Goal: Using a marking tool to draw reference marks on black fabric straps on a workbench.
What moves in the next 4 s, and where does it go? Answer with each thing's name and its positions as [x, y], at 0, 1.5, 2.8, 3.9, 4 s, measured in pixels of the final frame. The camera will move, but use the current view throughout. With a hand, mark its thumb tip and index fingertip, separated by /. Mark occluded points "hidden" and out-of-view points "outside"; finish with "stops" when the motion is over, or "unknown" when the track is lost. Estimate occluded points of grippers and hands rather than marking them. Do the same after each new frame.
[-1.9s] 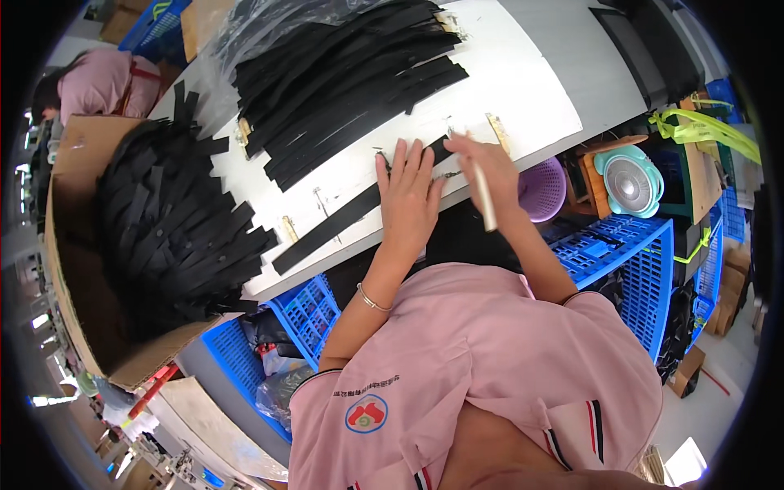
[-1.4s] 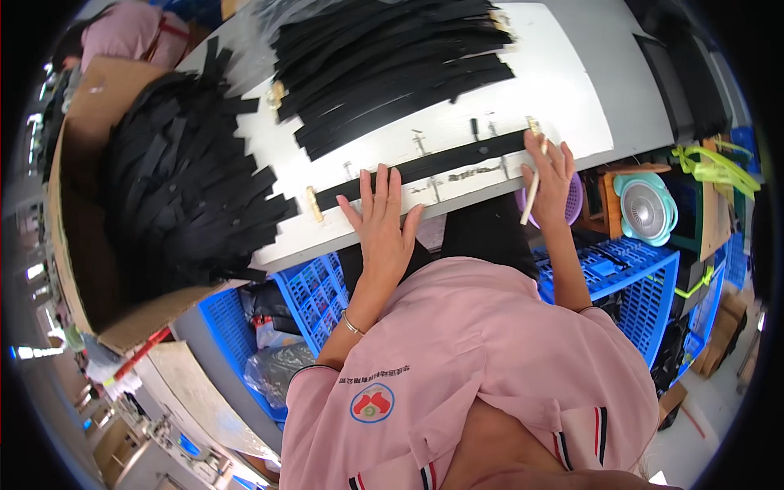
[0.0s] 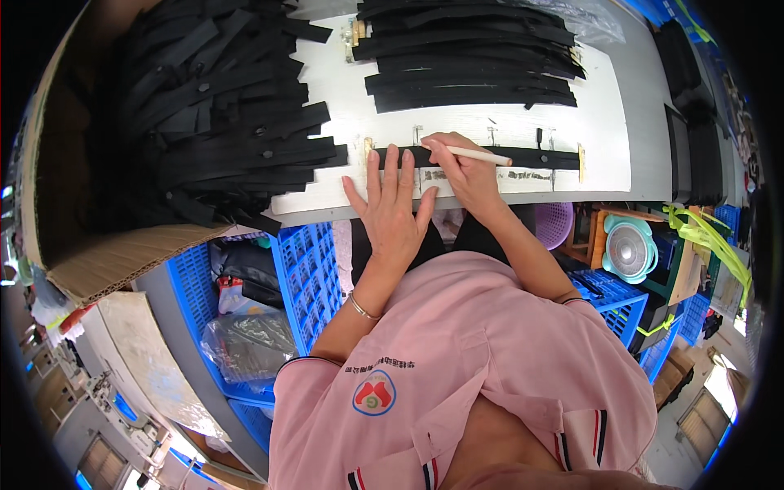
white marking pen: [470, 153] [535, 155] [582, 152] [566, 138] [576, 145]
right hand: [433, 147]/[427, 144] [508, 142]/[496, 149] [563, 139]/[548, 144] [549, 139]/[538, 148] [556, 142]/[543, 151]

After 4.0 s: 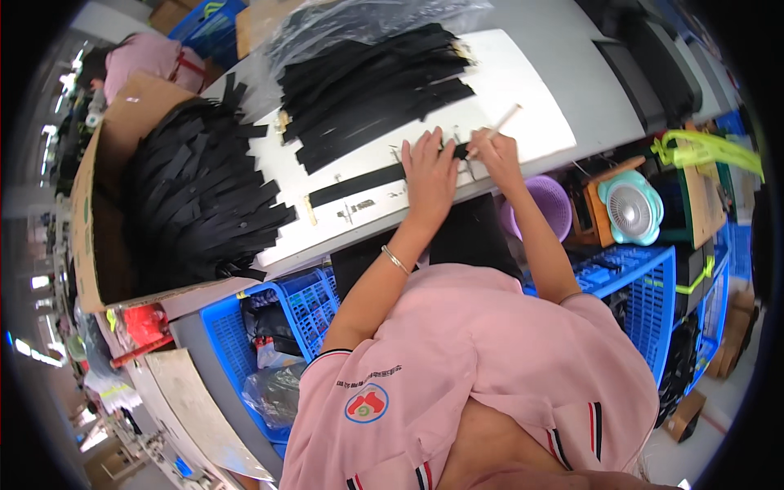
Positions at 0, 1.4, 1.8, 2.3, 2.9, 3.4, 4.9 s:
white marking pen: [496, 129] [509, 143] [464, 199] [508, 189] [451, 184] [387, 179] [444, 161]
black fabric strap: [398, 173] [387, 124] stops
black fabric strap: hidden [308, 214] [370, 195] [406, 179] stops
left hand: [456, 166]/[453, 146] [379, 174]/[378, 164] [436, 170]/[434, 153] [380, 214]/[358, 191] [368, 220]/[337, 197] stops
right hand: [474, 135]/[470, 149] [485, 131]/[474, 126] [457, 189]/[454, 163] [495, 178]/[498, 151] [419, 171]/[410, 158] [358, 188]/[358, 187] [414, 160]/[415, 165]

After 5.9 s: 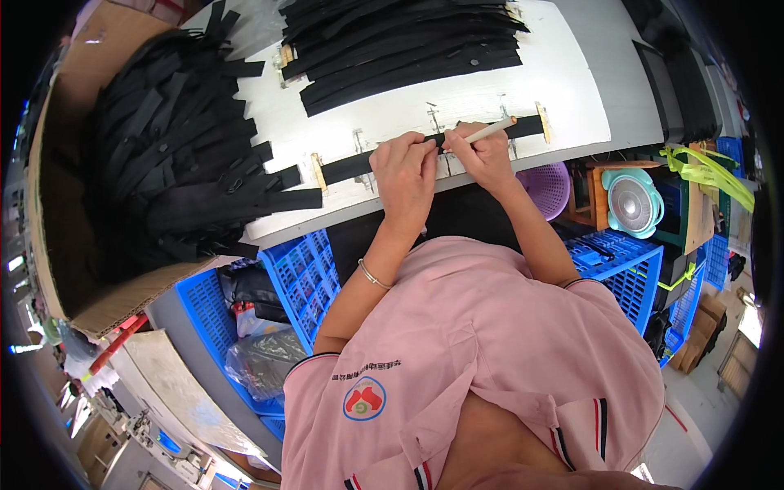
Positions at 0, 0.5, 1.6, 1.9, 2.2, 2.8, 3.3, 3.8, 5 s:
white marking pen: [481, 134] [553, 121] [543, 123] [536, 121] [562, 129] [563, 127] [554, 129] [513, 172] [417, 141]
black fabric strap: [435, 143] [432, 144] [428, 145] [427, 143] [437, 144] [420, 90] stops
black fabric strap: hidden hidden hidden hidden hidden hidden [286, 176] [412, 147] [433, 141]
left hand: [433, 154]/[431, 146] [430, 153]/[428, 147] [494, 139]/[494, 132] [493, 140]/[494, 130] [476, 166]/[473, 137] [341, 188]/[359, 150] [349, 161]/[349, 149] [454, 169]/[445, 131] [393, 191]/[359, 159]
right hand: [447, 134]/[447, 143] [517, 115]/[505, 123] [514, 116]/[506, 124] [509, 121]/[505, 130] [534, 120]/[521, 130] [534, 112]/[521, 121] [525, 114]/[514, 113] [499, 157]/[510, 125] [379, 146]/[374, 144]

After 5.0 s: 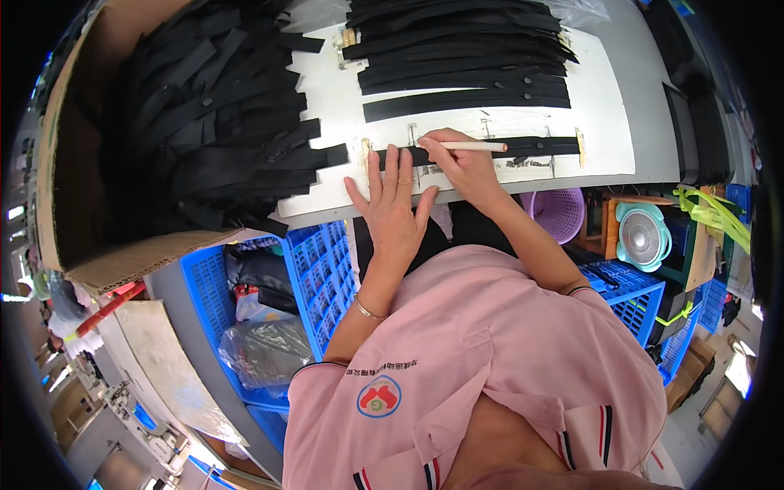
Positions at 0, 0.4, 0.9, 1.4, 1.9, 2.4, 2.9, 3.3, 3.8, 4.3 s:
white marking pen: [464, 146] [459, 147] [458, 150] [536, 140] [526, 141] [524, 144] [587, 140] [580, 143] [571, 142] [569, 143]
right hand: [427, 144]/[421, 142] [424, 146]/[419, 141] [421, 158]/[420, 158] [502, 131]/[494, 136] [496, 133]/[488, 136] [492, 142]/[490, 151] [562, 127]/[551, 134] [554, 130]/[545, 135] [548, 131]/[542, 135] [547, 139]/[543, 146]

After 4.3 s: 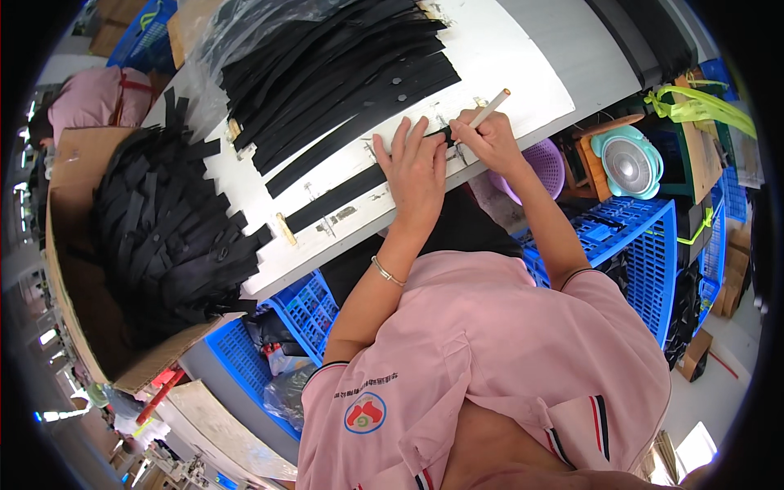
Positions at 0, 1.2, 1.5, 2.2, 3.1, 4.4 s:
white marking pen: [481, 116] [511, 103] [515, 106] [500, 167] [461, 175] [359, 182]
black fabric strap: [380, 174] [353, 108] stops
black fabric strap: hidden [216, 268] [241, 242] [381, 162] [383, 171] [384, 170]
left hand: [442, 149]/[440, 139] [259, 247]/[254, 229] [304, 192]/[299, 182] [379, 179]/[373, 158] [349, 227]/[315, 207] [352, 225]/[320, 205]
right hand: [452, 126]/[456, 133] [479, 102]/[471, 112] [477, 102]/[466, 103] [481, 152]/[479, 121] [421, 152]/[408, 138] [334, 202]/[340, 202]

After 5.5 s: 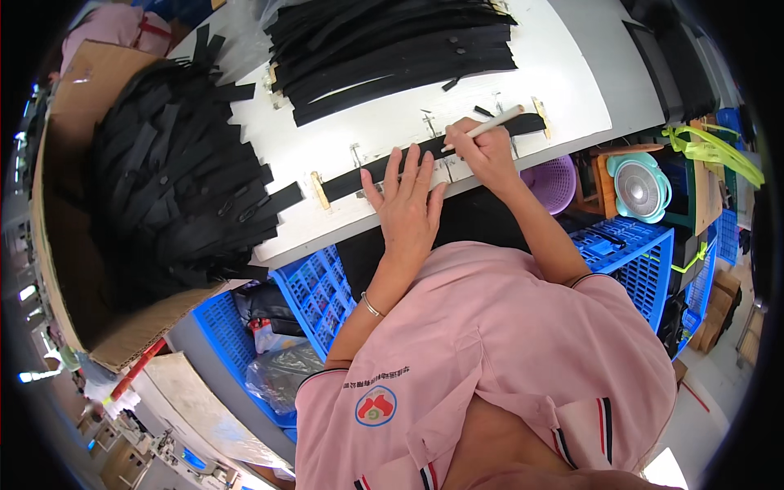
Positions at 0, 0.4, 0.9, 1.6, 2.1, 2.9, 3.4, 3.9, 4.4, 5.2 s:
white marking pen: [484, 127] [474, 131] [538, 184] [546, 173] [536, 120] [538, 122] [567, 124] [563, 116] [557, 117] [558, 126]
black fabric strap: [436, 147] [434, 147] [437, 147] [434, 150] [430, 151] [430, 150] [435, 142] [419, 96] stops
black fabric strap: hidden hidden hidden hidden hidden hidden [231, 228] [231, 228] [229, 215] [303, 199]
left hand: [441, 189]/[430, 158] [442, 187]/[429, 158] [434, 188]/[422, 159] [495, 139]/[492, 130] [495, 139]/[494, 129] [495, 139]/[494, 129] [491, 156]/[480, 125] [411, 145]/[410, 120] [315, 172]/[313, 166] [367, 154]/[364, 147]
right hand: [449, 129]/[446, 137] [447, 140]/[449, 147] [519, 147]/[529, 124] [522, 141]/[529, 121] [507, 114]/[504, 118] [511, 121]/[508, 127] [538, 116]/[527, 124] [536, 106]/[527, 115] [524, 108]/[516, 116] [529, 112]/[520, 113]

